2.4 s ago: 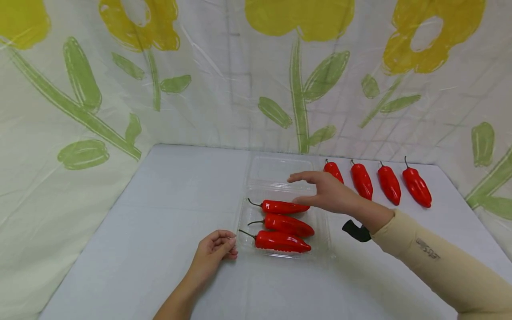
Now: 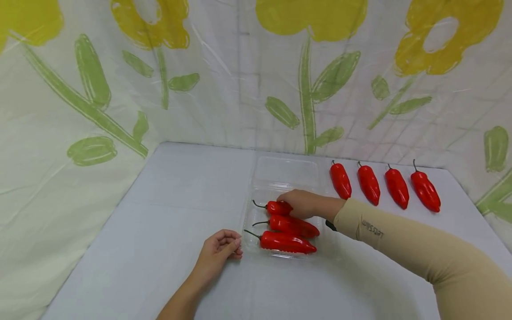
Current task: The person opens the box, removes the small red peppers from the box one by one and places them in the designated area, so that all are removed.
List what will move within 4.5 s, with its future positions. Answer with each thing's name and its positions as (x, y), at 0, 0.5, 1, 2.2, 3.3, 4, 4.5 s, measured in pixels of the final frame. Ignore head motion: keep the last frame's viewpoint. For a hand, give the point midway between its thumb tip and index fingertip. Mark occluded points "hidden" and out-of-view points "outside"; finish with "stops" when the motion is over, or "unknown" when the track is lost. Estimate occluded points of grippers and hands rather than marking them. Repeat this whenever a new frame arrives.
red pepper: (286, 209) (285, 208) (284, 209) (287, 200) (315, 198) (339, 207) (351, 218)
right hand: (280, 213) (277, 213) (276, 216) (279, 201) (310, 198) (333, 201) (346, 210)

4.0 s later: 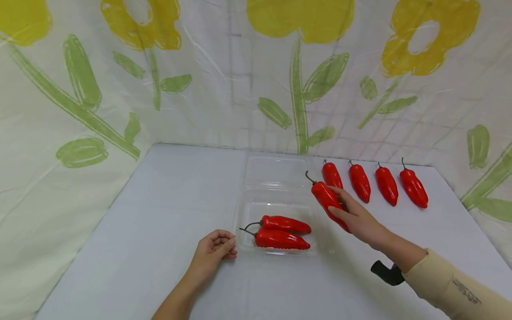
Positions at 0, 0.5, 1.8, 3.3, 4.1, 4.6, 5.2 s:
red pepper: (330, 204) (343, 216) (348, 237) stops
right hand: (325, 199) (337, 208) (345, 227) (349, 224) (353, 207) (349, 198) (339, 192)

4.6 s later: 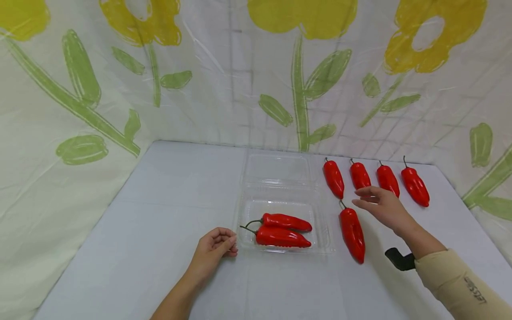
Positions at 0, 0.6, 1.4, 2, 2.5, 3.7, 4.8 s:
right hand: (350, 196) (341, 191) (322, 188) (301, 188) (285, 196) (273, 214) (270, 223)

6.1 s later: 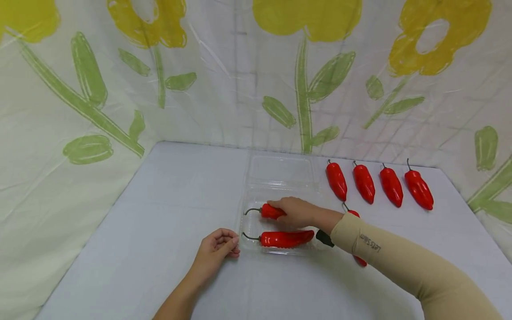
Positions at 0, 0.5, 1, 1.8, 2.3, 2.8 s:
red pepper: (282, 213) (284, 210) (292, 207) (306, 203) (328, 206) (349, 210)
right hand: (269, 216) (270, 212) (282, 206) (300, 203) (322, 204) (345, 206)

